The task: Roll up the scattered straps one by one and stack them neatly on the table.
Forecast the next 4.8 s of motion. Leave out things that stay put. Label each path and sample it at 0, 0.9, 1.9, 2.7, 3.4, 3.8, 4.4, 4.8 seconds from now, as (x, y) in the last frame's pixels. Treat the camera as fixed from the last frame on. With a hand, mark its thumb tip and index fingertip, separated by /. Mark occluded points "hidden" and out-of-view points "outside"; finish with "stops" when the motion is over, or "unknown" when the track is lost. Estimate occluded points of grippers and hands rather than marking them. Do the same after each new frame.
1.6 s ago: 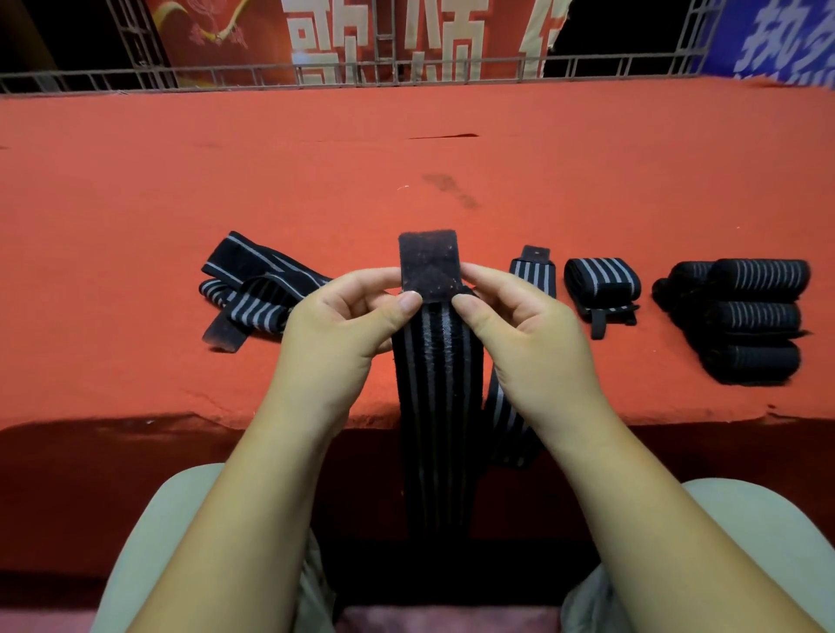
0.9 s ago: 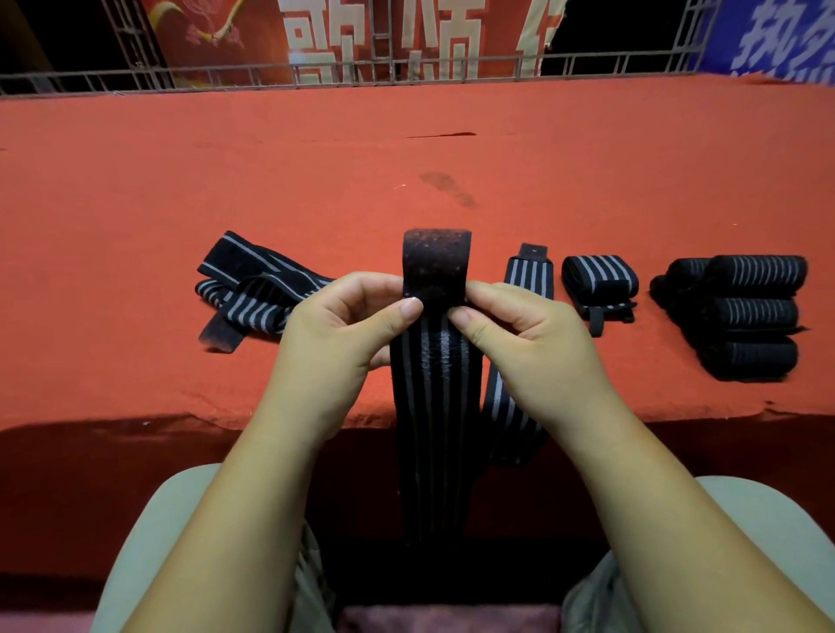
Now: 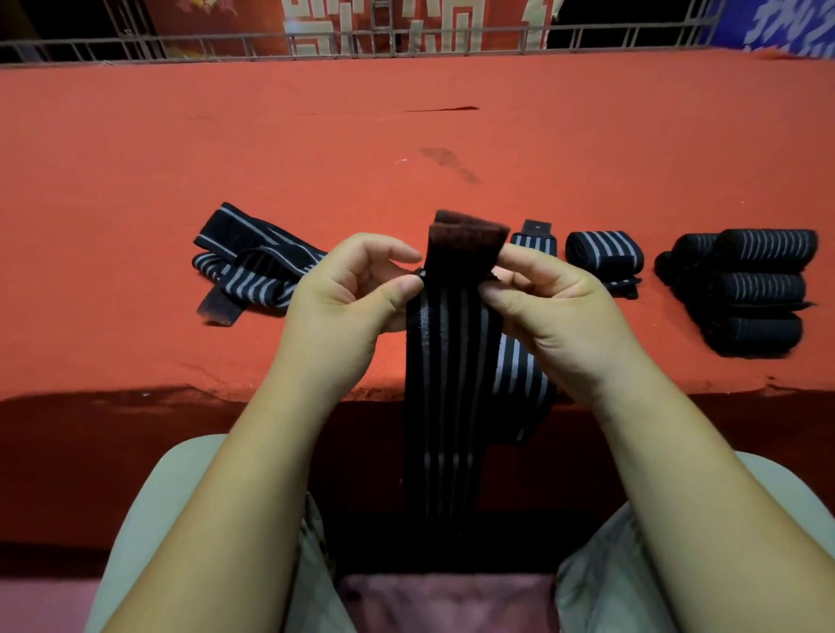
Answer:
black strap with grey stripes: (450, 339) (460, 368) (448, 363) (451, 364) (444, 332) (436, 325) (451, 356) (452, 369)
left hand: (409, 286)/(418, 269) (415, 293)/(442, 294) (412, 288)/(430, 277) (428, 306)/(426, 272) (425, 295)/(422, 285) (411, 283)/(407, 273) (424, 304)/(422, 286) (407, 314)/(422, 291)
right hand: (485, 290)/(470, 250) (488, 291)/(478, 274) (455, 326)/(452, 277) (464, 314)/(461, 272) (472, 300)/(459, 313) (458, 316)/(449, 337) (464, 292)/(453, 299) (483, 304)/(461, 269)

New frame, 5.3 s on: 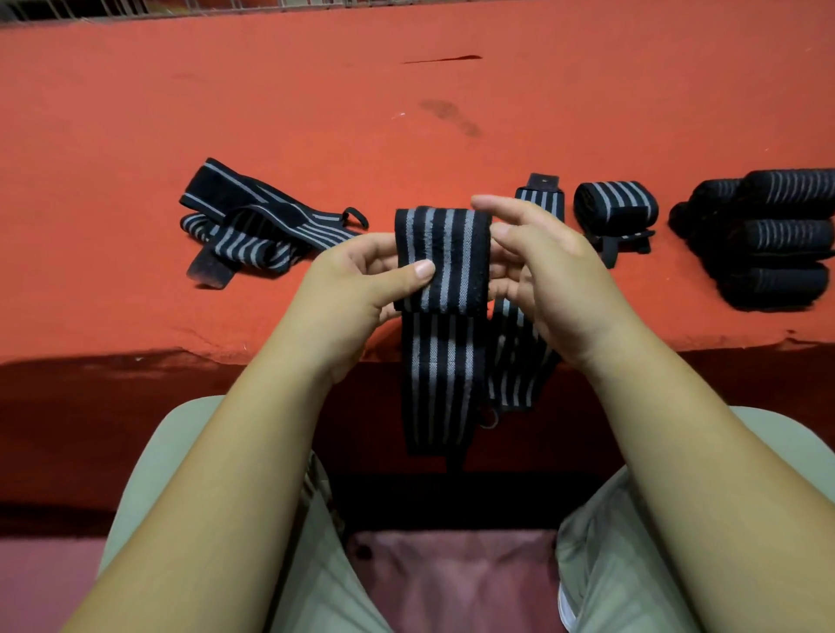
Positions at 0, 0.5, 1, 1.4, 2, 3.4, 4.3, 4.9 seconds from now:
black strap with grey stripes: (442, 300) (447, 280) (442, 269) (454, 268) (435, 295) (442, 285) (441, 265) (456, 272)
left hand: (424, 275)/(428, 254) (410, 252)/(421, 227) (405, 255)/(412, 235) (419, 259)/(417, 227) (406, 271)/(407, 239) (425, 292)/(429, 270) (413, 274)/(409, 244) (420, 255)/(415, 228)
right hand: (494, 234)/(467, 216) (473, 255)/(458, 244) (472, 245)/(455, 216) (482, 237)/(455, 233) (480, 251)/(449, 222) (462, 270)/(460, 255) (498, 209)/(451, 250) (484, 239)/(450, 264)

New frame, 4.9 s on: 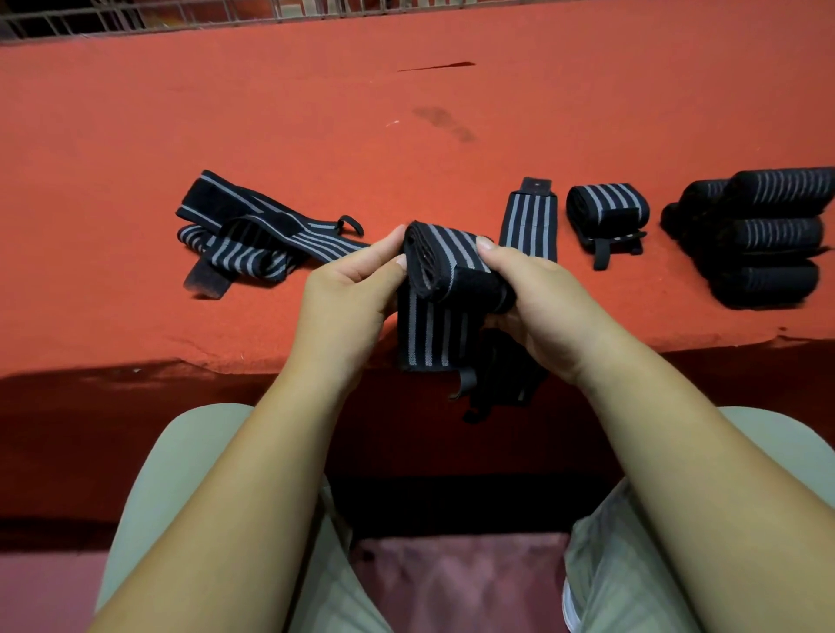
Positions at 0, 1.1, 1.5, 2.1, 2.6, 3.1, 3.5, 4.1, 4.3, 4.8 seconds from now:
black strap with grey stripes: (450, 277) (465, 257) (533, 234) (629, 257) (627, 263) (642, 268) stops
black strap with grey stripes: (284, 230) (284, 230) (284, 230) (284, 230) (284, 230) (319, 243) (328, 246) (403, 254) (406, 258) (421, 262)
tangled black striped straps: (236, 256) (236, 256) (236, 256) (236, 256) (236, 256) (236, 256) (236, 256) (236, 256) (235, 224) (268, 211)
left hand: (414, 261)/(408, 235) (431, 253)/(456, 251) (510, 244)/(526, 230) (630, 246)/(608, 274) (593, 257)/(599, 276) (397, 280)/(413, 252) (378, 267)/(377, 272) (370, 259)/(366, 243) (315, 275)/(334, 248) (322, 252)/(262, 210)
right hand: (476, 244)/(443, 269) (494, 255)/(462, 237) (567, 237)/(541, 219) (669, 246)/(663, 245) (679, 253)/(689, 245) (520, 234)/(507, 229) (431, 265)/(420, 250) (427, 235)/(427, 234) (468, 232)/(464, 239) (548, 244)/(551, 214)

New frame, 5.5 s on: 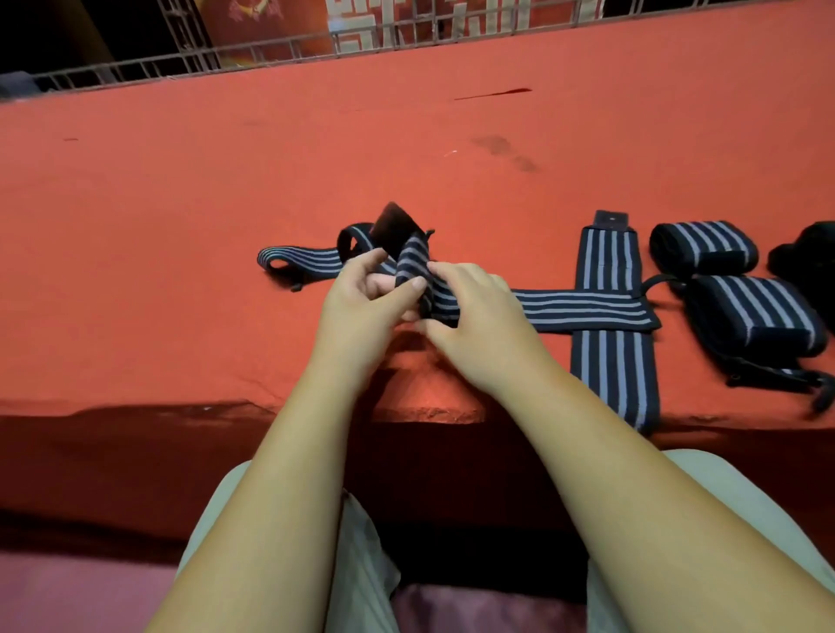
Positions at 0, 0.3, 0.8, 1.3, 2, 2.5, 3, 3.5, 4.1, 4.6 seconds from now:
black strap with grey stripes: (535, 311) (537, 312) (440, 286) (481, 279) (512, 261) (523, 277) (501, 286) (487, 313) (454, 309) (411, 329)
tangled black striped straps: (337, 256) (337, 256) (344, 259) (375, 268) stops
left hand: (416, 287)/(387, 257) (387, 280)/(385, 260) (356, 255)/(356, 272) (342, 253)/(325, 245) (524, 318)/(523, 298) (495, 325)/(490, 316) (491, 318)/(497, 280) (471, 307)/(474, 281) (422, 256)/(430, 266) (388, 219)/(390, 234)
right hand: (421, 324)/(431, 270) (440, 288)/(426, 265) (468, 297)/(443, 286) (530, 279)/(510, 267) (567, 278)/(550, 304) (576, 275)/(563, 287) (534, 298)/(541, 309) (520, 331)/(529, 331) (494, 382)/(479, 362) (466, 419)/(438, 363)

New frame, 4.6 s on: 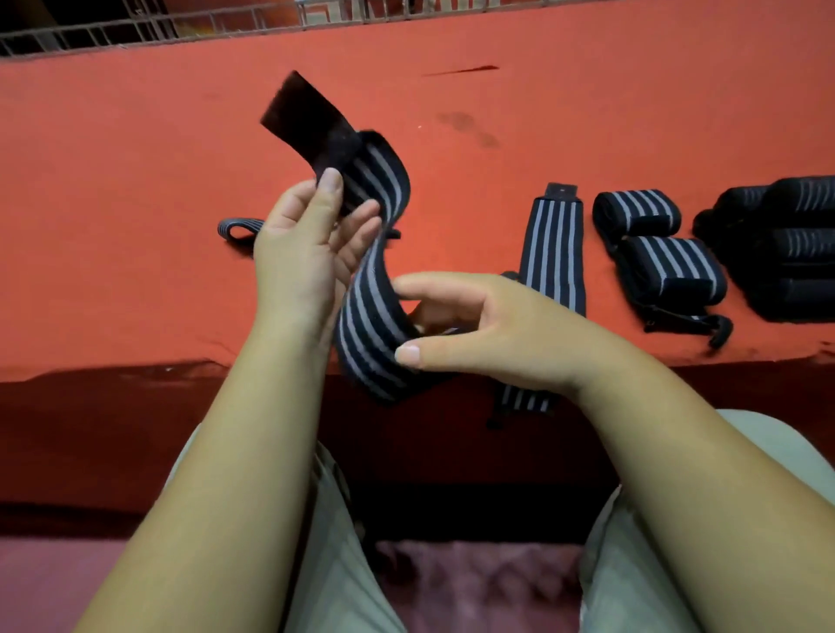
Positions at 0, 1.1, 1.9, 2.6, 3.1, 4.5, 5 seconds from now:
black strap with grey stripes: (372, 294) (492, 299) (531, 301) (527, 312) (545, 286) (461, 263) (460, 299)
black strap with grey stripes: (553, 268) (553, 268) hidden hidden (575, 278) (462, 243) (458, 283)
left hand: (340, 181)/(343, 195) (461, 203)/(460, 205) (540, 170)/(542, 178) (551, 201)/(547, 197) (546, 173)/(547, 157) (429, 173)/(442, 186) (440, 181)/(444, 186)
right hand: (411, 360)/(387, 313) (512, 260)/(502, 243) (570, 253)/(577, 240) (562, 254)/(581, 259) (564, 246)/(575, 263) (488, 177)/(456, 168) (477, 217)/(455, 220)

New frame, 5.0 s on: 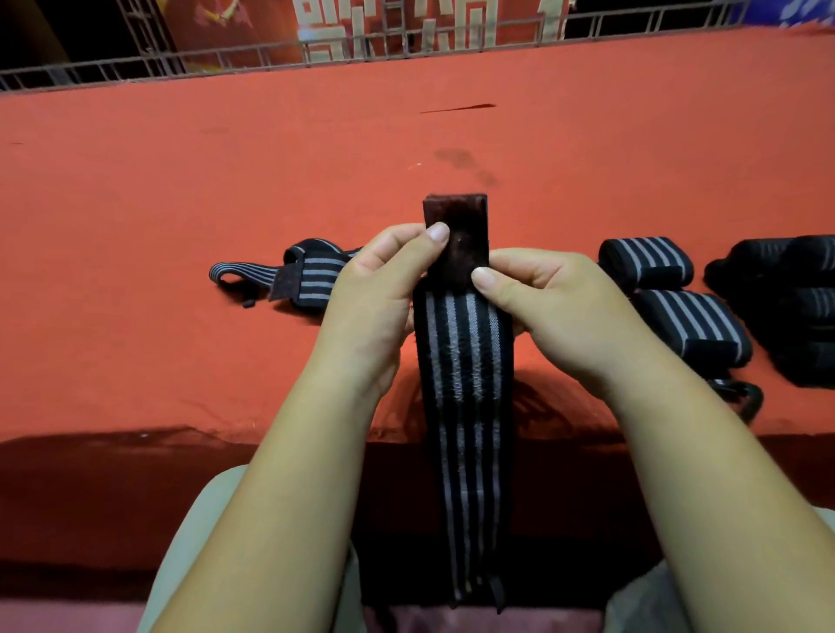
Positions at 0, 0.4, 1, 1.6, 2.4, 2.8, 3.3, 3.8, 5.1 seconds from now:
black strap with grey stripes: (465, 365) (465, 361) (469, 367) (475, 396) (471, 381) (480, 349) (482, 361) (487, 351) (493, 338)
black strap with grey stripes: (465, 365) (467, 363) (470, 368) (476, 398) (471, 383) (481, 350) (482, 362) (488, 352) (495, 340)
left hand: (442, 238)/(446, 244) (437, 257)/(449, 262) (431, 287)/(443, 270) (432, 307)/(444, 285) (446, 285)/(443, 276) (453, 307)/(457, 297) (439, 295)/(446, 272) (461, 296)/(463, 291) (465, 307)/(471, 289)
right hand: (482, 276)/(458, 279) (488, 282)/(463, 286) (496, 287)/(474, 258) (490, 300)/(489, 294) (486, 331)/(472, 332) (498, 293)/(488, 285) (490, 309)/(474, 313) (500, 297)/(485, 291) (514, 294)/(500, 292)

